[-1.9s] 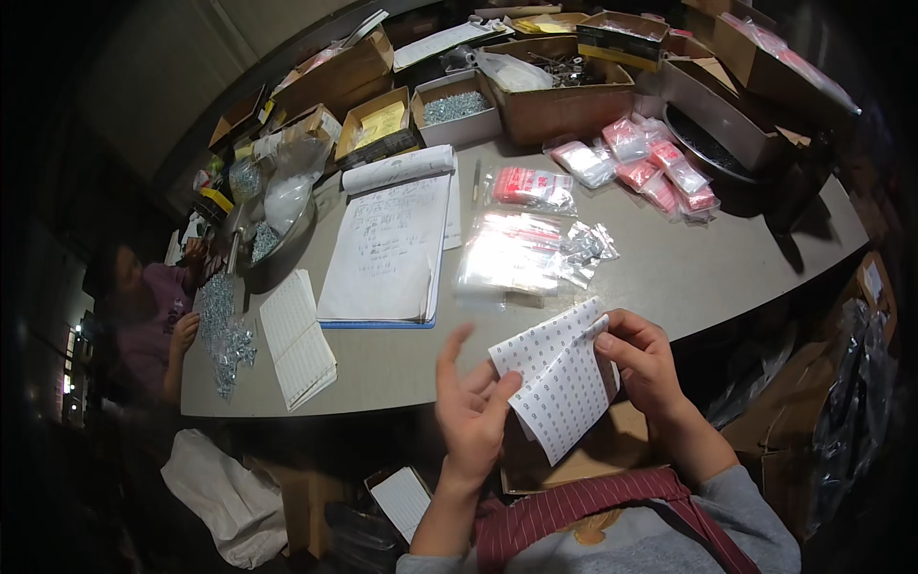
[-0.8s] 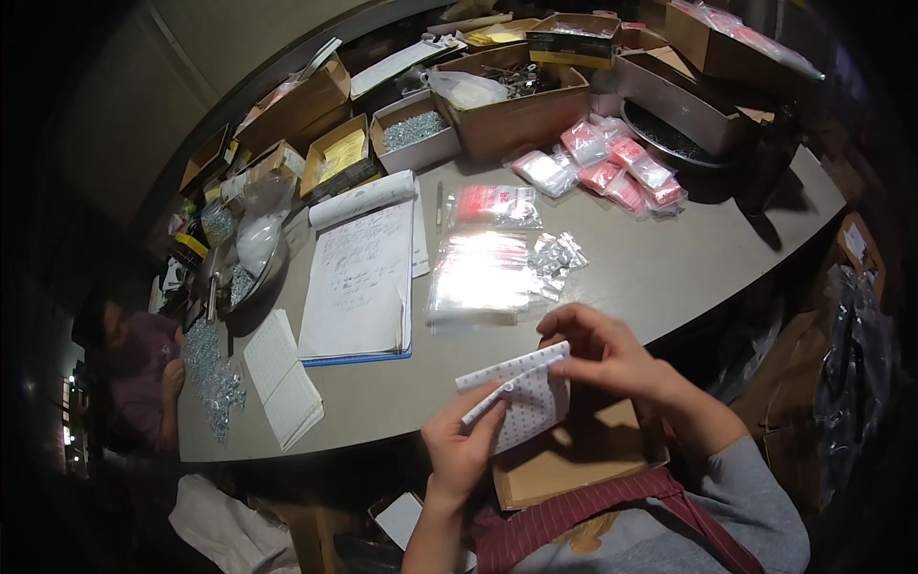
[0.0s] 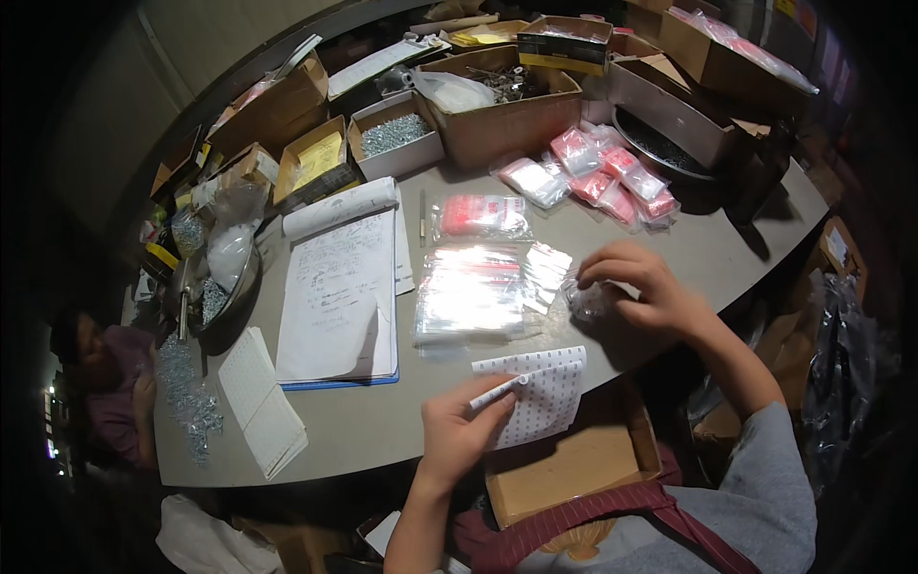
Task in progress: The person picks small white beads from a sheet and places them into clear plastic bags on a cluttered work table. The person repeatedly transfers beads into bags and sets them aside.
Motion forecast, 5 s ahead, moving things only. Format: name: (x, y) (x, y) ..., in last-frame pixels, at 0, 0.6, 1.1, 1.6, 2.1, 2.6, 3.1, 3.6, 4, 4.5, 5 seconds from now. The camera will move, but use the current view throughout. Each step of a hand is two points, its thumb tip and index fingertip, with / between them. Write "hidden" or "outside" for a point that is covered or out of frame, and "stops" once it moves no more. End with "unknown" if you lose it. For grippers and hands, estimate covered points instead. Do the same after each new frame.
white sheet of small round stickers: (535, 396) (533, 402) (531, 399) (532, 398) (523, 409) (519, 412) (532, 394) (532, 395) (531, 394) (531, 393) (515, 397)
bunch of small stickered zip bags: (588, 297) (581, 288) (581, 288) (581, 288) (581, 288) (581, 288) (579, 296) (579, 294) (579, 295) (581, 294) (594, 359)
left hand: (509, 402)/(511, 381) (510, 404)/(513, 382) (507, 400)/(509, 380) (505, 398)/(507, 379) (501, 395)/(500, 376) (505, 394)/(505, 374) (507, 397)/(507, 379) (506, 397)/(507, 379) (506, 397)/(508, 377) (504, 401)/(506, 382) (474, 403)/(473, 380)
right hand: (616, 298)/(592, 284) (562, 366)/(554, 351) (569, 361)/(558, 344) (571, 359)/(561, 344) (535, 376)/(511, 344) (538, 389)/(513, 373) (596, 301)/(590, 284) (585, 285)/(593, 269) (590, 282)/(581, 267) (596, 285)/(593, 264) (615, 349)/(604, 336)

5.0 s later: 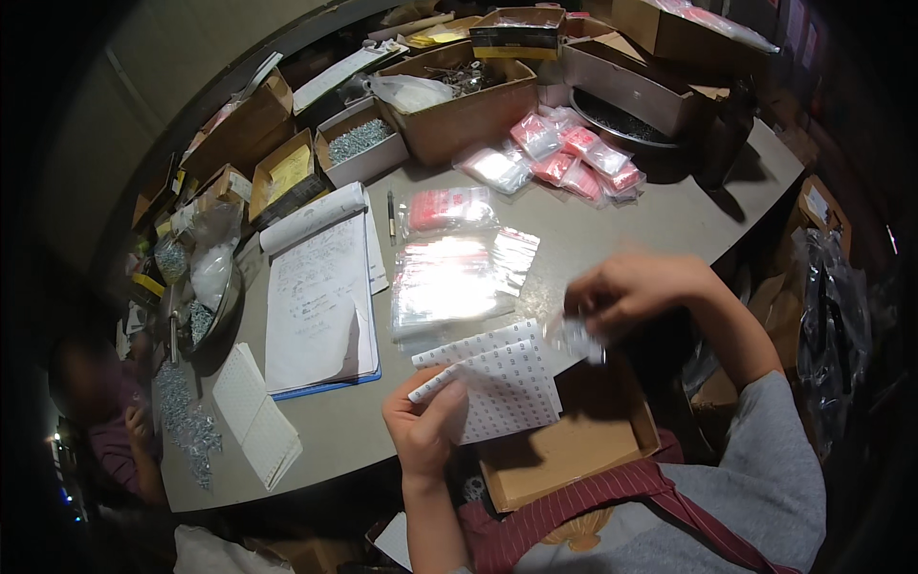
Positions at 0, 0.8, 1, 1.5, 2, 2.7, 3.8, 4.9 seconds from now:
bunch of small stickered zip bags: (575, 337) (566, 441) stops
few small clear zip bags: (514, 260) (514, 260) (514, 260) (510, 260) (536, 270) (580, 266) hidden (601, 225)
left hand: (457, 391)/(454, 369) (481, 390)/(482, 370) (481, 388)/(481, 369) (477, 376)/(474, 359) (482, 385)/(481, 367) stops
right hand: (594, 325)/(582, 314) (544, 339)/(541, 321) (559, 341)/(538, 321) (529, 259)/(530, 250) (536, 265)/(546, 244) (589, 254)/(602, 237) (576, 272)/(570, 258) (574, 293)/(571, 277)

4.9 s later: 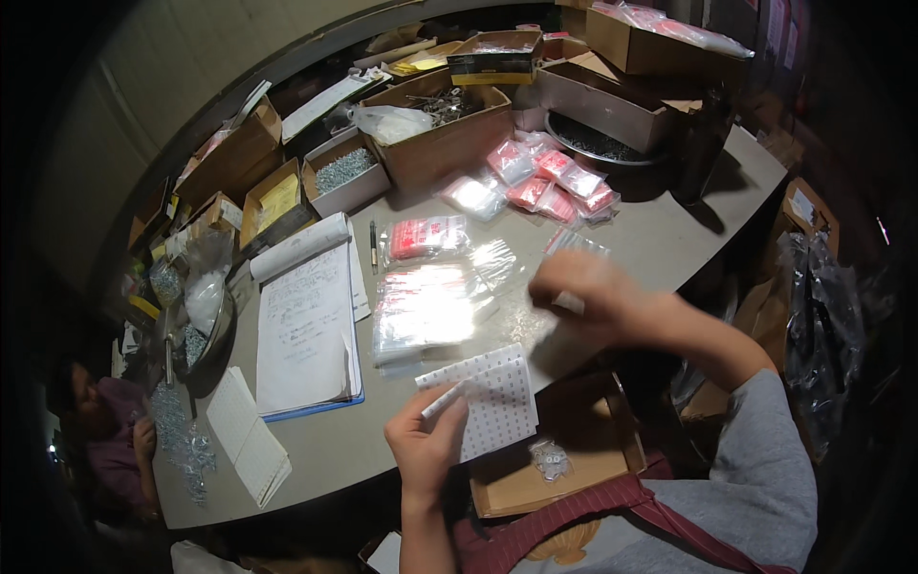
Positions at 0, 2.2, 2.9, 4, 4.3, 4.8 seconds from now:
few small clear zip bags: (574, 247) (570, 260) (571, 239) (520, 478) stops
right hand: (550, 314)/(546, 299) (589, 334)/(579, 277) (585, 304)/(578, 267) (510, 389)/(486, 372) (514, 357)/(499, 347) (529, 273)/(530, 263)

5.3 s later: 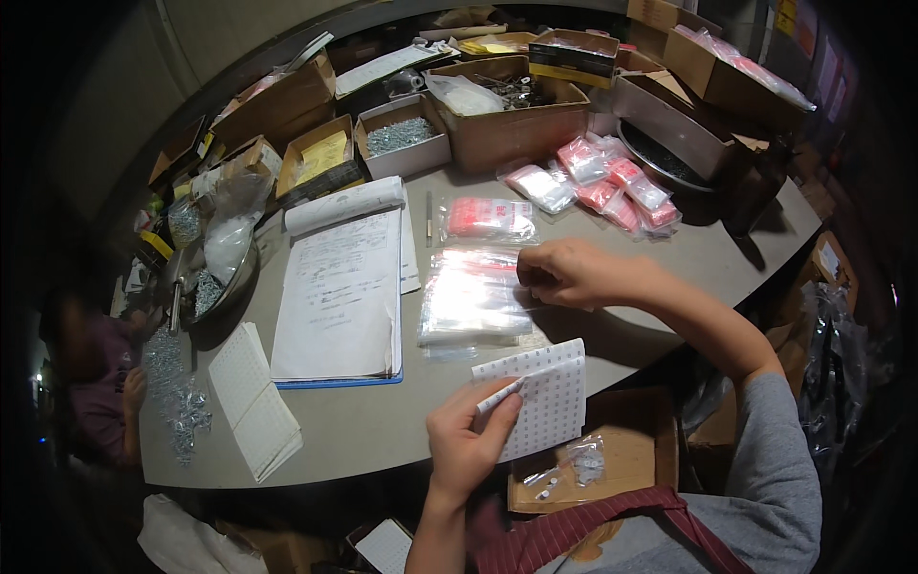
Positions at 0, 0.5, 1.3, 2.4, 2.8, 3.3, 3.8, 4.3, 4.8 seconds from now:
white sheet of small round stickers: (538, 397) (539, 405) (540, 402) (540, 400) (541, 399) (540, 405) (494, 419) (489, 397) (515, 426)
shallow brown cardboard box: (594, 452) (594, 452) (594, 452) (594, 452) (594, 452) (594, 452) (594, 452) (585, 455) (572, 464)
few small clear zip bags: (534, 287) (569, 278) (546, 291) (547, 290) (550, 291) (544, 296) (602, 382) (591, 461) (591, 461)
left hand: (513, 401)/(511, 382) (514, 402)/(513, 385) (516, 400)/(515, 384) (517, 402)/(515, 382) (516, 405)/(515, 385) (507, 418)/(509, 396) (437, 429)/(442, 401) (436, 406)/(439, 383) (468, 434)/(467, 410)
right hand: (542, 291)/(541, 279) (548, 347)/(545, 330) (560, 279)/(556, 271) (552, 259)/(542, 245) (560, 255)/(549, 230) (574, 318)/(556, 306) (654, 428)/(636, 421) (653, 416)/(655, 388) (629, 403)/(636, 394)

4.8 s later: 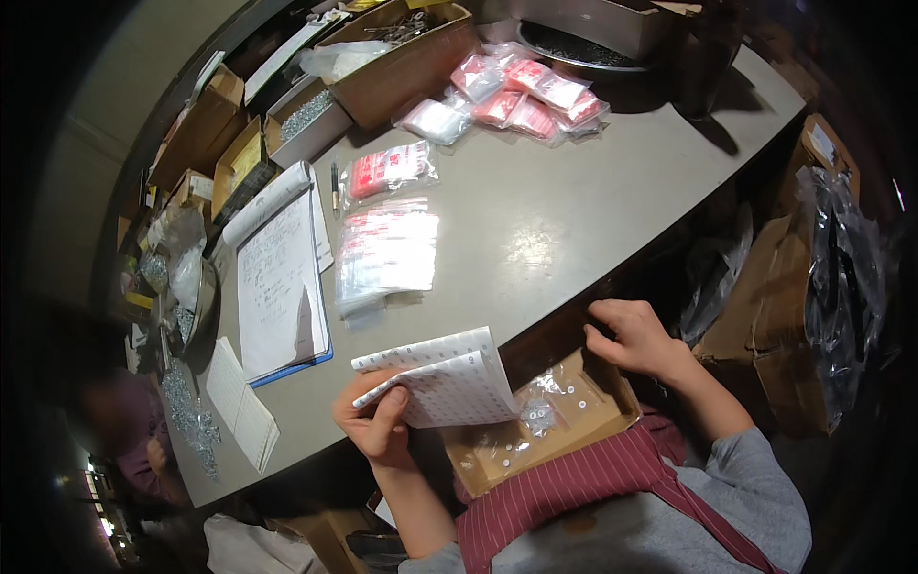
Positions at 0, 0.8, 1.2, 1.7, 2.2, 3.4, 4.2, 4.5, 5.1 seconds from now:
white sheet of small round stickers: (445, 380) (476, 376) (471, 364) (471, 362) (473, 366) (460, 357) (519, 331) stops
shallow brown cardboard box: (536, 406) (512, 421) stops
small clear red-striped zip bags: hidden hidden hidden (408, 221) (455, 240) (465, 181) (471, 164) (458, 152) (443, 166)
left hand: (393, 397)/(394, 372) (446, 389)/(446, 366) (445, 378)/(444, 357) (447, 380)/(443, 355) (444, 379)/(442, 357) (433, 376)/(430, 354) (489, 329)/(496, 309) (501, 322)/(509, 304) (502, 320)/(509, 298)
right hand: (590, 331)/(598, 319) (518, 246)/(491, 230) (432, 314)/(382, 258) (522, 310)/(475, 235) (494, 210)/(492, 189) (490, 169)/(479, 156) (509, 179)/(484, 152) (492, 180)/(465, 148) (473, 157)/(460, 135)

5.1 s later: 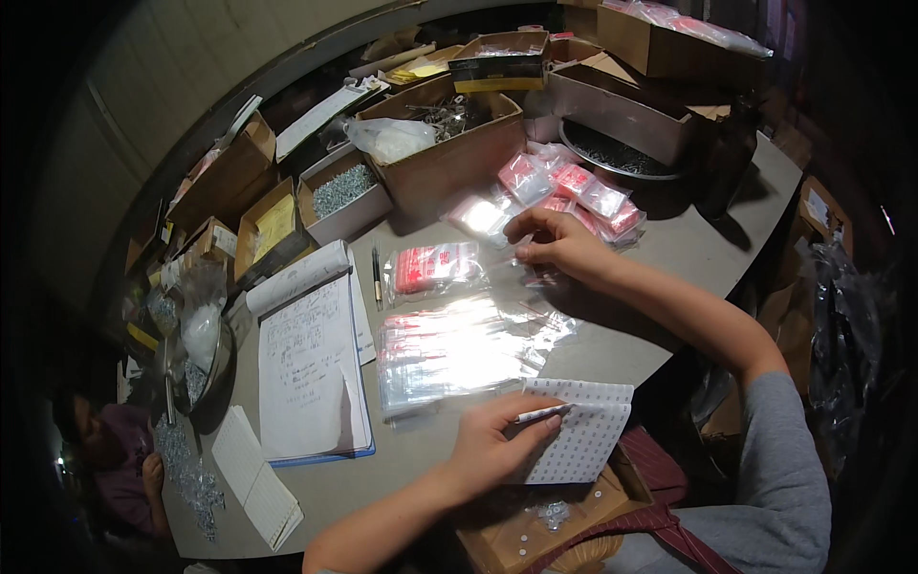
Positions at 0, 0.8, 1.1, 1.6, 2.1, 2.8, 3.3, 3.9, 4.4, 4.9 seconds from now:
small clear red-striped zip bags: (525, 284) (518, 292) (519, 295) (535, 309) (535, 309) (535, 309) (535, 309) (535, 309) (525, 306) (527, 306)
left hand: (554, 424)/(560, 403) (556, 422)/(561, 403) (559, 421)/(563, 403) (560, 420)/(565, 403) (550, 405)/(552, 392) (541, 399)/(559, 404) stops
right hand: (521, 260)/(508, 235) (533, 261)/(495, 235) (558, 264)/(541, 230) (575, 267)/(573, 263) (594, 331)/(581, 305) (576, 394)/(568, 380) (601, 311)/(604, 307) (605, 297)/(615, 279) (585, 306)/(579, 293) (588, 302)/(580, 284)

